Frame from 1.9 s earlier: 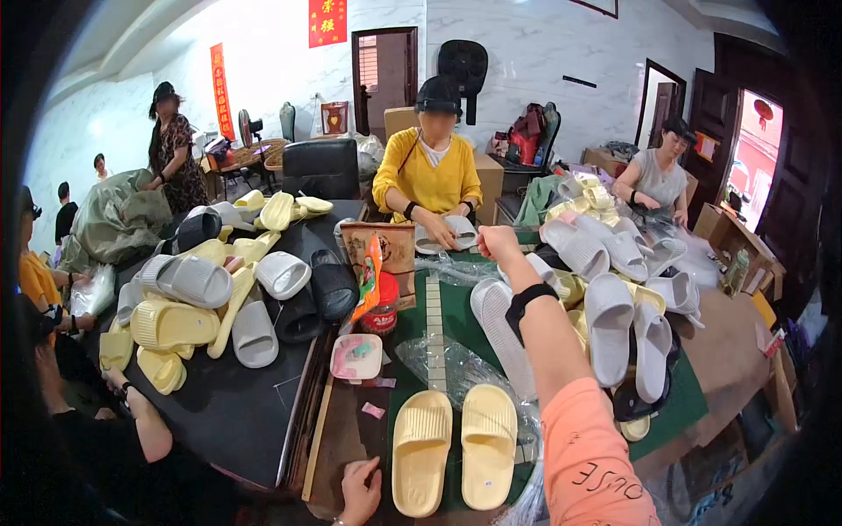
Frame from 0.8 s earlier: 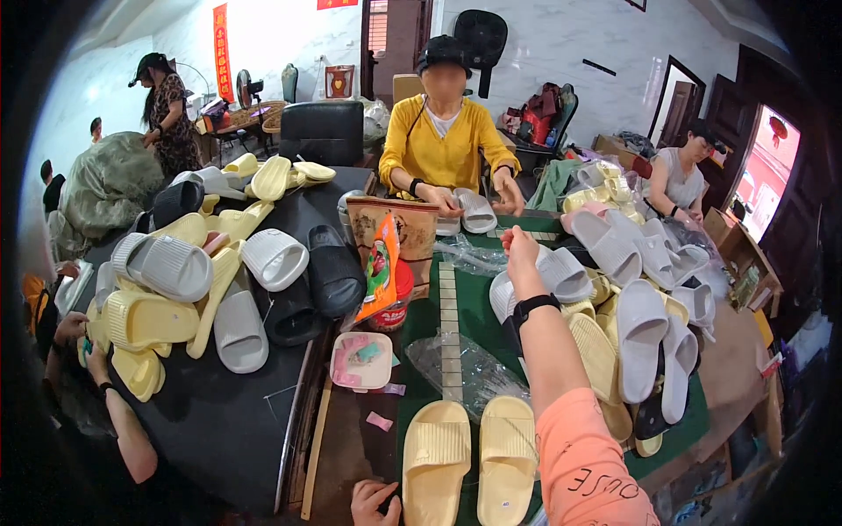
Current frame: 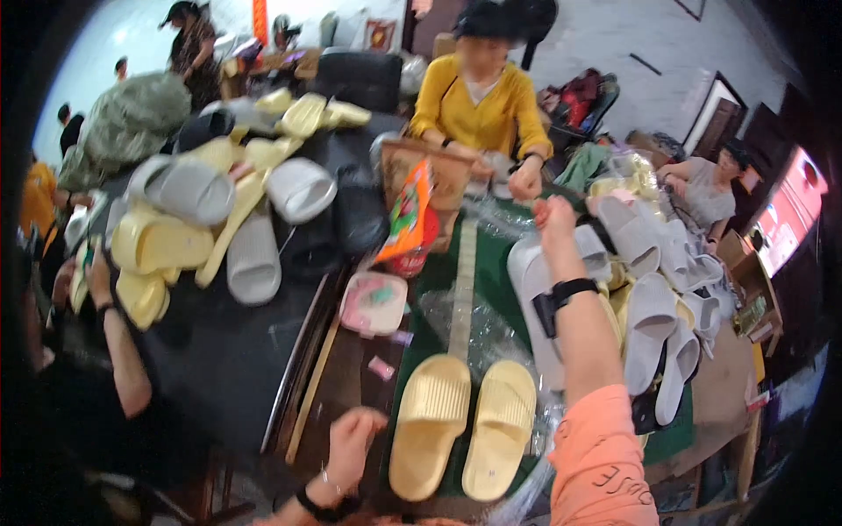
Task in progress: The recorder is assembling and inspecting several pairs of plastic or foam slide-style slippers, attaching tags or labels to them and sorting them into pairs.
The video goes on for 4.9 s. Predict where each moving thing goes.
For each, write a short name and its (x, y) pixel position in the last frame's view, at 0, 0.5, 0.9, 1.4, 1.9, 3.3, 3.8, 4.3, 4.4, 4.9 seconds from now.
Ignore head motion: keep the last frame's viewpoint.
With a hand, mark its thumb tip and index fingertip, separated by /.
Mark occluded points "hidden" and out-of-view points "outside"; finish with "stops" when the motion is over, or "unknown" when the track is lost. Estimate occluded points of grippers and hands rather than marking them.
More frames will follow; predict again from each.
bundle of plastic tag fasteners in clear bag: (489, 339) (489, 339) (489, 339) (489, 339) (489, 339) (489, 339) (489, 339) (533, 384) (535, 385) (543, 393)
left hand: (371, 419)/(382, 423) (414, 369)/(428, 369) (478, 399)/(474, 439) (499, 427)/(507, 452) (522, 441)/(530, 460) (549, 471)/(553, 467) (558, 478)/(561, 474) (542, 492)/(542, 488) (539, 493)/(539, 489) (538, 493)/(546, 488)
right hand: (548, 196)/(547, 202) (596, 429)/(591, 423) (556, 460)/(561, 463) (565, 455)/(570, 459) (561, 454)/(563, 460) (566, 467)/(568, 471) (580, 455)/(574, 465) (608, 448)/(602, 452) (608, 447)/(604, 448) (592, 444)/(587, 444)

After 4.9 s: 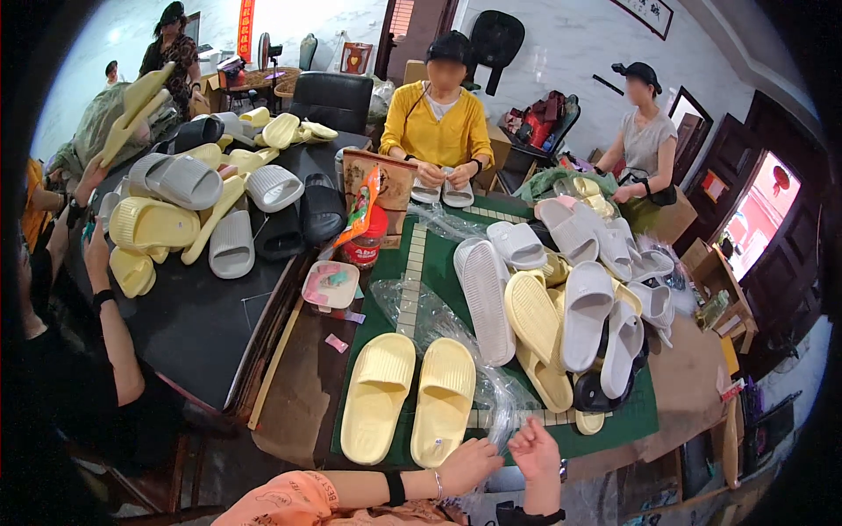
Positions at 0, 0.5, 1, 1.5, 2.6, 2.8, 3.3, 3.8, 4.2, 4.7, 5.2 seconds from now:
thin clear plastic tag fastener: hidden hidden hidden hidden hidden (515, 436) (471, 436) (440, 432) (415, 441) (413, 448) (394, 395)
left hand: (489, 470)/(496, 465) (481, 473)/(478, 469) (487, 452)/(490, 449) (486, 465)/(489, 456) (493, 467)/(506, 452) (502, 468)/(505, 445) (411, 454)/(408, 466) (365, 438)/(365, 445) (410, 449)/(409, 449) (410, 447)/(403, 446) (396, 348)/(394, 346)
right hand: (537, 420)/(532, 420) (563, 410)/(560, 410) (484, 457)/(491, 432) (540, 424)/(530, 419) (571, 423)/(569, 414) (557, 427)/(548, 425) (556, 410)/(550, 405) (523, 410)/(516, 415) (421, 448)/(412, 440) (423, 455)/(415, 457) (401, 443)/(391, 445)

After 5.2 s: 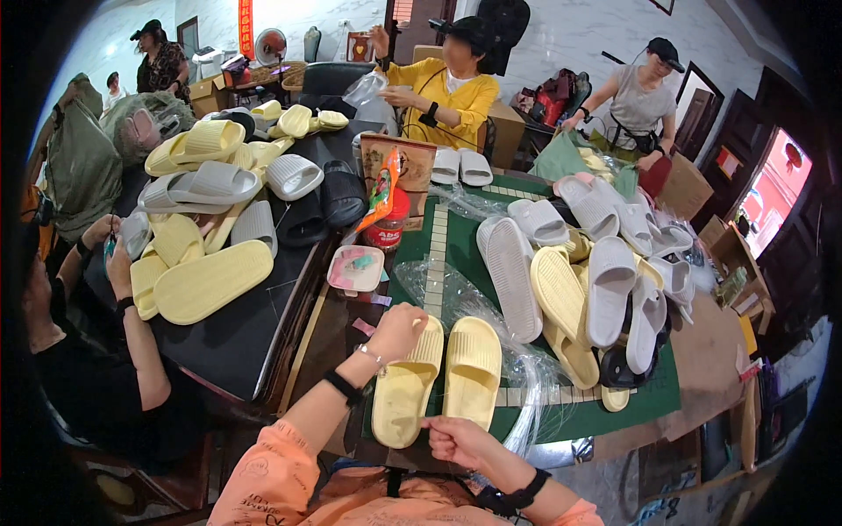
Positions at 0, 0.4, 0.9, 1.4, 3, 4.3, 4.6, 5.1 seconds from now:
thin clear plastic tag fastener: (425, 375) (417, 352) (427, 355) (458, 362) (448, 302) stops
left hand: (426, 327)/(423, 326) (431, 324)/(423, 330) (429, 321)/(428, 315) (451, 314)/(463, 317) (431, 293)/(439, 298) (441, 303)/(443, 301) (446, 307)/(446, 302) (437, 302)/(443, 302)
right hand: (432, 422)/(423, 425) (406, 365)/(400, 364) (421, 389)/(413, 389) (461, 427)/(458, 420) (445, 314)/(445, 310) (455, 309)/(456, 312) stops

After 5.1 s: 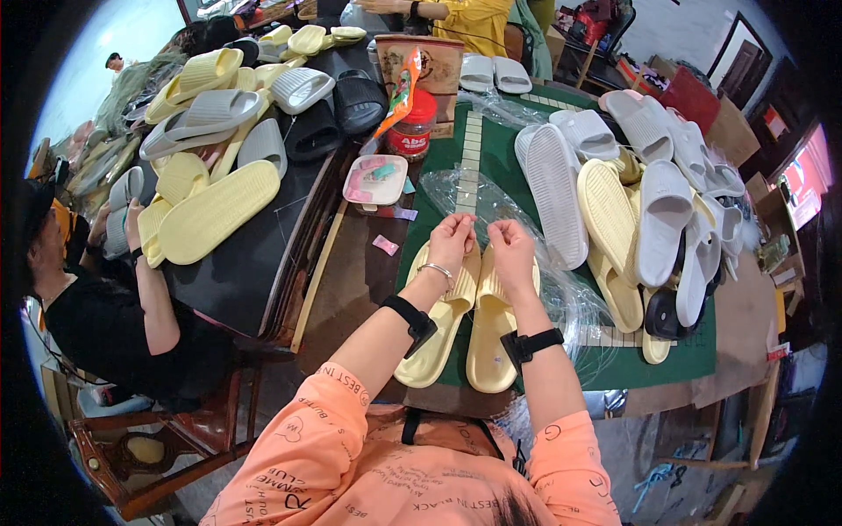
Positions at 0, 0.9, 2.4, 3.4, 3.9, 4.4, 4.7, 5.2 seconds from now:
yellow slide slipper: (438, 326) (438, 326) (436, 313) (680, 193) (681, 193) (686, 200) stops
yellow slide slipper with size sticker: (492, 331) (492, 331) (511, 302) (712, 198) (711, 192) (724, 225) stops
light gray slide slipper: (214, 114) (214, 114) (214, 114) (214, 114) (210, 119) (218, 110) (299, 156) (524, 330)
light gray slide slipper with size sticker: (164, 139) (164, 139) (164, 139) (164, 139) (159, 147) (161, 139) (225, 72) (658, 293)
left hand: (468, 217)/(475, 218) (475, 219)/(483, 220) (467, 212)/(475, 214) (245, 257)/(231, 245) (234, 125)/(222, 119) (219, 109)/(189, 120) (251, 184)/(249, 173) (455, 346)/(462, 315)
right hand: (493, 226)/(493, 230) (490, 225)/(489, 229) (466, 341)/(465, 312) (693, 195)/(695, 197) (709, 212)/(715, 200) (650, 315)/(651, 289) (569, 293)/(571, 243) (607, 348)/(585, 310)

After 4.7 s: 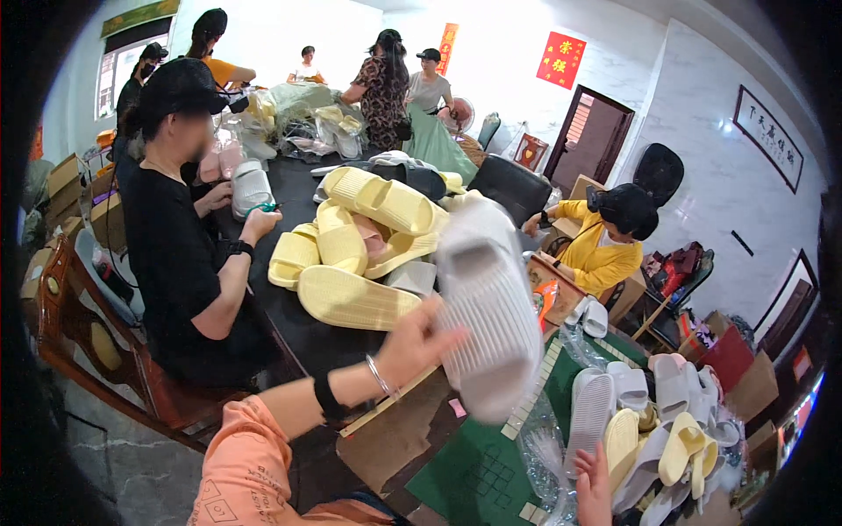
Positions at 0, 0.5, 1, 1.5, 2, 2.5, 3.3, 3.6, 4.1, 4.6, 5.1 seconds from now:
light gray slide slipper: (492, 335) (533, 496) (427, 455) (469, 444) stops
light gray slide slipper with size sticker: (476, 243) (634, 486) (530, 476) (513, 473) stops
bundle of plastic tag fasteners in clear bag: (546, 460) (546, 460) (546, 460) (546, 460) (570, 493) (553, 454) (562, 454) (561, 448) (566, 452) (557, 452) (550, 459)
left hand: (464, 334)/(454, 320) (488, 487)/(497, 472) (476, 421)/(485, 412) (513, 441)/(526, 428) (538, 502)/(565, 486) (541, 500)/(568, 496) (546, 490)/(568, 483) (543, 494)/(567, 483) (544, 500)/(576, 489) (532, 512)/(556, 502) (535, 508)/(555, 500)
right hand: (579, 477)/(590, 451) (586, 518)/(576, 498) (540, 493)/(538, 485) outside outside/(573, 517) outside/(561, 514) outside/(556, 520) (559, 518)/(574, 501) outside outside unknown

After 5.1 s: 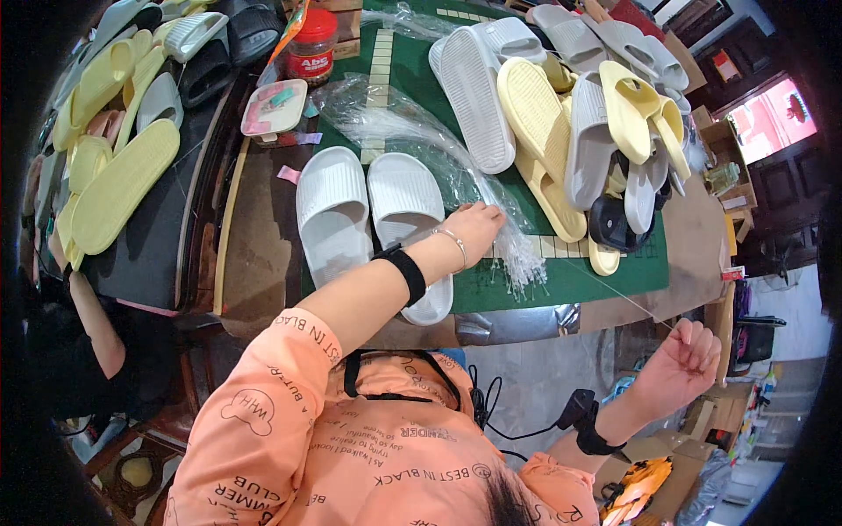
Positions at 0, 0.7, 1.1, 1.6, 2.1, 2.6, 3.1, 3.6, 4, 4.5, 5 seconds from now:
light gray slide slipper: (333, 214) (333, 214) (333, 214) (335, 247) (335, 239) (337, 256) (341, 269) stops
bundle of plastic tag fasteners in clear bag: (454, 168) (456, 165) (438, 149) stops
thin clear plastic tag fastener: (618, 295) (668, 356) (509, 291) (343, 221) (334, 219) (430, 289) (395, 195) (387, 189) (365, 163) (361, 159) (372, 156)
left hand: (481, 238)/(501, 217) (493, 225)/(493, 224) (487, 246)/(510, 223) (341, 171)/(338, 176) (344, 173)/(346, 174) (345, 187)/(347, 185) (369, 153)/(379, 152) (388, 154)/(388, 156) (357, 149)/(369, 153) (350, 145)/(362, 145) (368, 163)/(369, 162)
right hand: (719, 351)/(700, 368) (754, 430)/(735, 443) (630, 363)/(628, 357) (339, 226)/(332, 226) (344, 227)/(336, 226) (501, 326)/(492, 314) (425, 254)/(411, 224) (401, 238)/(402, 227) (372, 167)/(369, 166) (361, 170)/(362, 171) (377, 153)/(379, 149)

